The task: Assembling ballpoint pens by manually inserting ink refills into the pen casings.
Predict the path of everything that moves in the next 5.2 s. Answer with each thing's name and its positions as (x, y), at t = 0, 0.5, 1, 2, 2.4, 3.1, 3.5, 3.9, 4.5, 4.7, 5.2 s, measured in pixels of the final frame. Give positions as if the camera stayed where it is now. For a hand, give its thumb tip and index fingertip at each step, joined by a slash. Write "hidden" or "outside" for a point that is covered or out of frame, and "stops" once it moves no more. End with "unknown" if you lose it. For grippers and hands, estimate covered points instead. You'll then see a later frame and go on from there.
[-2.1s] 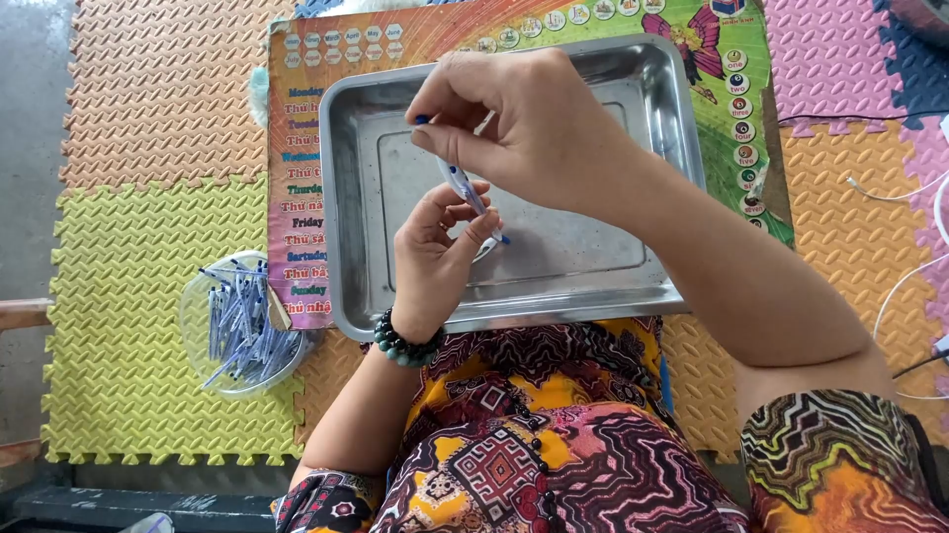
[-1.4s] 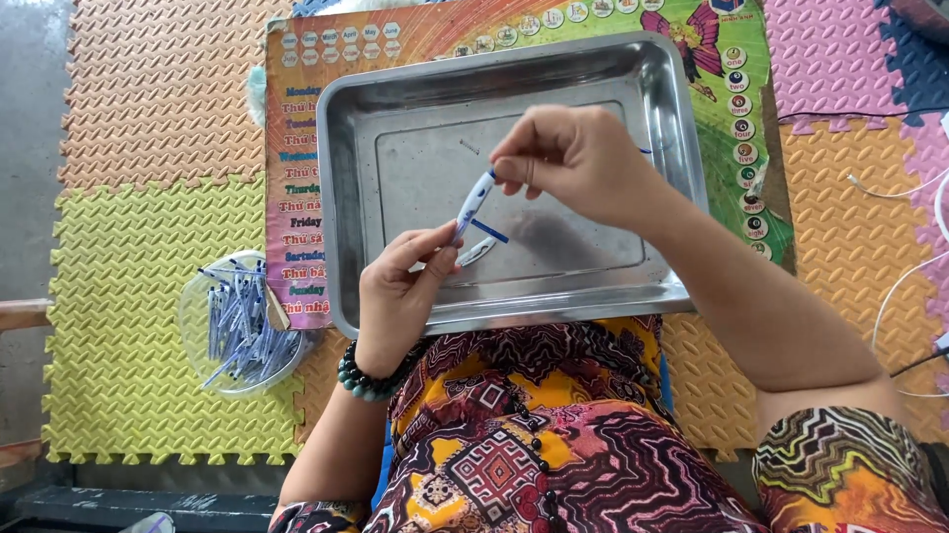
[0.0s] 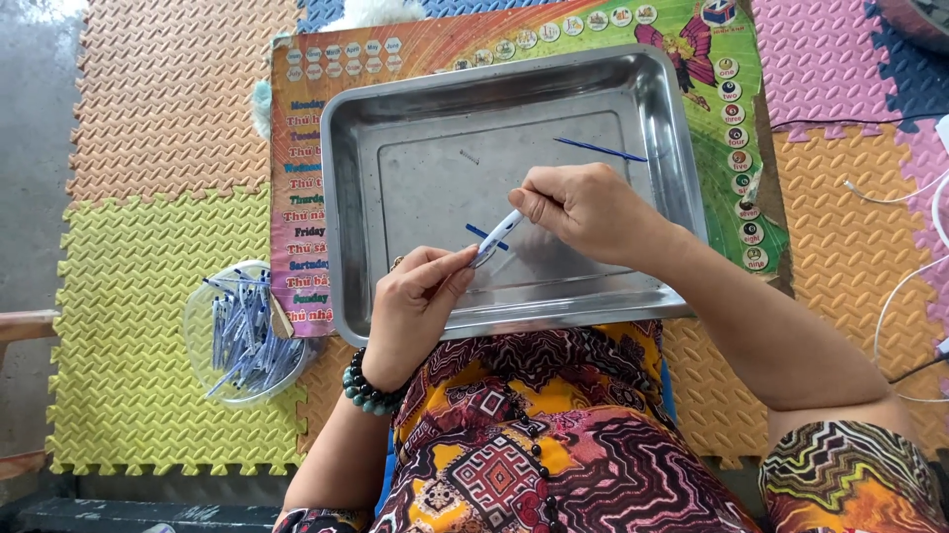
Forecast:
white and clear pen casing: (497, 235) (496, 237) (165, 281) hidden hidden hidden hidden hidden hidden hidden hidden
white and clear pen casing: (483, 259) (483, 259) (483, 259) (470, 251) (502, 244) (501, 248) (460, 236) (484, 226) (485, 230) (491, 232) (471, 231)
small metal spring: (469, 155) (469, 155) (469, 155) (525, 203) (516, 217) hidden hidden hidden hidden hidden hidden
blue ink refill: (601, 150) (601, 150) (601, 150) (601, 150) (601, 150) (601, 150) (594, 145) (571, 146) (545, 189) (548, 193) (490, 197)
left hand: (468, 268)/(476, 248) (468, 270)/(474, 250) (179, 317)/(170, 308) (445, 275)/(448, 257) (488, 278)/(492, 254) (486, 280)/(494, 257) (468, 276)/(473, 251) (474, 270)/(479, 243) (474, 269)/(481, 242) (476, 271)/(484, 244) (469, 274)/(475, 243)
right hand: (520, 188)/(535, 218) (516, 184)/(536, 224) (502, 164)/(509, 164) (534, 189)/(527, 187) (523, 204)/(521, 203) (518, 221)/(515, 217) (610, 139)/(610, 133) (600, 155)/(606, 153) (588, 175)/(589, 175) (589, 172)/(588, 170) (503, 180)/(487, 178)

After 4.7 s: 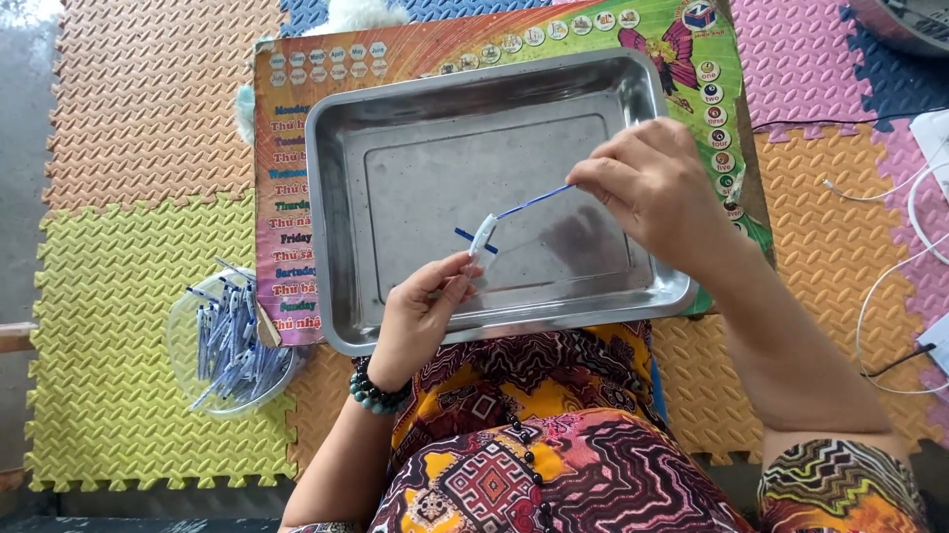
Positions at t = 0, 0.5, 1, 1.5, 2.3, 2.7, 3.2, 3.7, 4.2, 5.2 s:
white and clear pen casing: (479, 243) (469, 240) (438, 233) (461, 236) (474, 244) (474, 243) (476, 241) (475, 243) (467, 239) hidden
blue ink refill: (535, 200) (478, 206) hidden hidden hidden hidden hidden hidden hidden hidden
short blue pen plunger: (476, 240) (476, 240) (478, 238) (490, 196) (495, 197) (493, 200) (492, 205) (489, 209) (481, 203) hidden
left hand: (466, 277)/(473, 250) (458, 281)/(464, 250) (437, 265)/(439, 241) (452, 273)/(456, 246) (458, 278)/(465, 251) (459, 278)/(465, 249) (461, 282)/(467, 254) (462, 285)/(466, 257) (457, 284)/(460, 254) (238, 344)/(218, 338)
right hand: (576, 177)/(575, 176) (491, 187)/(475, 184) (496, 238)/(501, 232) (507, 186)/(509, 180) (497, 181)/(496, 169) (496, 188)/(492, 177) (496, 198)/(489, 194) (491, 209)/(490, 212) (505, 199)/(490, 181) (678, 172)/(705, 140)

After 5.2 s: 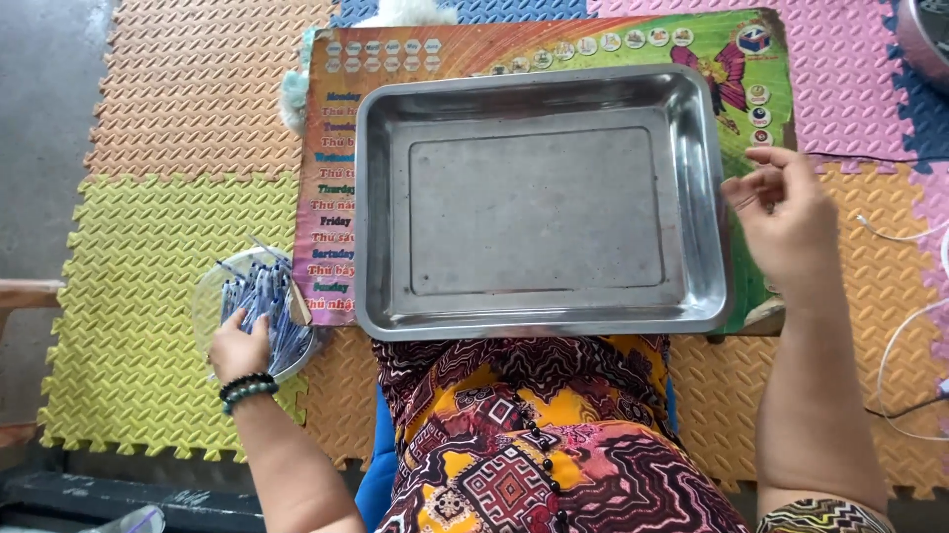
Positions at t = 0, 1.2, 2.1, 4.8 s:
clear plastic tub of pens: (258, 314) (260, 297) outside hidden
empty steel tray: (537, 204) (549, 192) (557, 168) (533, 180)
left hand: (262, 318)/(243, 311) (279, 347)/(280, 341) outside unknown
right hand: (722, 187)/(751, 158) (708, 167)/(709, 166) outside (676, 161)/(699, 170)

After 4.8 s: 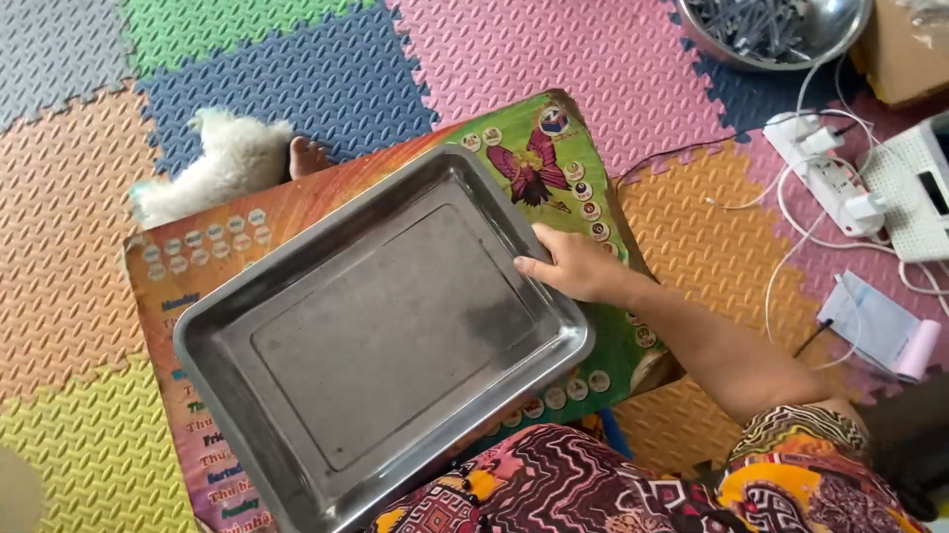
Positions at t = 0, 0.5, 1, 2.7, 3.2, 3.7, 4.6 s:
empty steel tray: (385, 338) (509, 122) (801, 43) outside stops
right hand: (516, 267)/(542, 260) (732, 197)/(737, 183) (814, 115)/(844, 119) outside unknown

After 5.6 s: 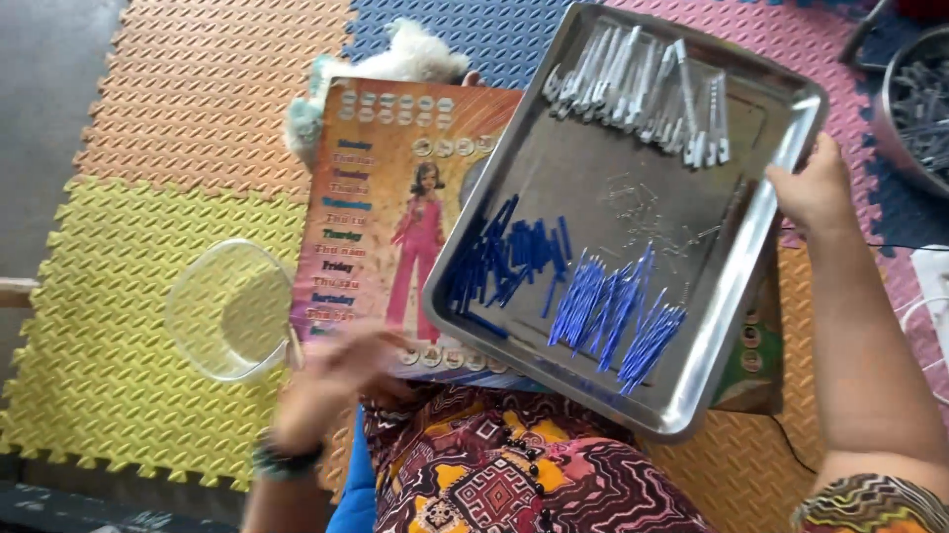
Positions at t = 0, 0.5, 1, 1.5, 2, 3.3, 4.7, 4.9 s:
large steel tray of pen parts: (626, 219) (621, 200) (568, 195) (542, 228) (547, 241) (564, 250) stops
empty clear plastic tub: (233, 309) (235, 309) (245, 314) (258, 324) stops
white and clear pen casing: (688, 92) (688, 92) (688, 92) (688, 92) (688, 92) (410, 186) (510, 266) (507, 270)
left hand: (387, 352)/(406, 336) (294, 354)/(283, 314) (313, 346)/(304, 327) (310, 357)/(317, 369) (327, 278)/(329, 264) (414, 227)/(401, 204) (533, 268)/(550, 256) (531, 271)/(550, 259)
right hand: (772, 170)/(795, 146) (699, 79)/(706, 22) (496, 66)/(463, 38) (436, 121)/(385, 103) (543, 109)/(538, 100) (560, 290)/(562, 284) (557, 259)/(562, 256) (562, 350)/(573, 343)

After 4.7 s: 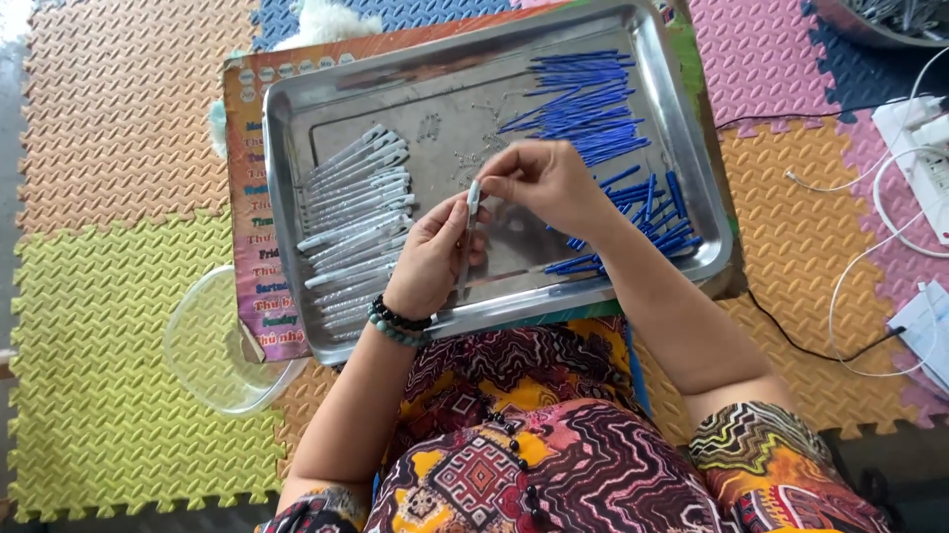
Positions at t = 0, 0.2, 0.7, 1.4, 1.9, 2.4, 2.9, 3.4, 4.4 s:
large steel tray of pen parts: (497, 181) (497, 181) (487, 192) (480, 203) stops
white and clear pen casing: (470, 222) (468, 226) (463, 238) (460, 240) (480, 248) (487, 250) (482, 249) (479, 261) (460, 264)
blue ink refill: hidden hidden hidden hidden (515, 186) (514, 169) (495, 209) (492, 224) (461, 208)
short blue pen plunger: hidden (533, 198) (533, 198) (533, 198) (533, 198) (533, 198) (533, 198) (506, 197) (467, 179)
left hand: (463, 204)/(481, 189) (462, 207)/(482, 192) (458, 227)/(470, 204) (458, 253)/(467, 228) (471, 265)/(482, 241) (475, 266)/(488, 242) (470, 265)/(481, 242) (468, 278)/(480, 258) (452, 273)/(463, 243)
right hand: (477, 185)/(482, 181) (511, 279)/(520, 269) (505, 340)/(512, 317) (608, 143)/(602, 136) (541, 147)/(536, 146) (517, 144)/(511, 151) (528, 181)/(523, 174) (517, 196)/(515, 193) (476, 176)/(473, 185)

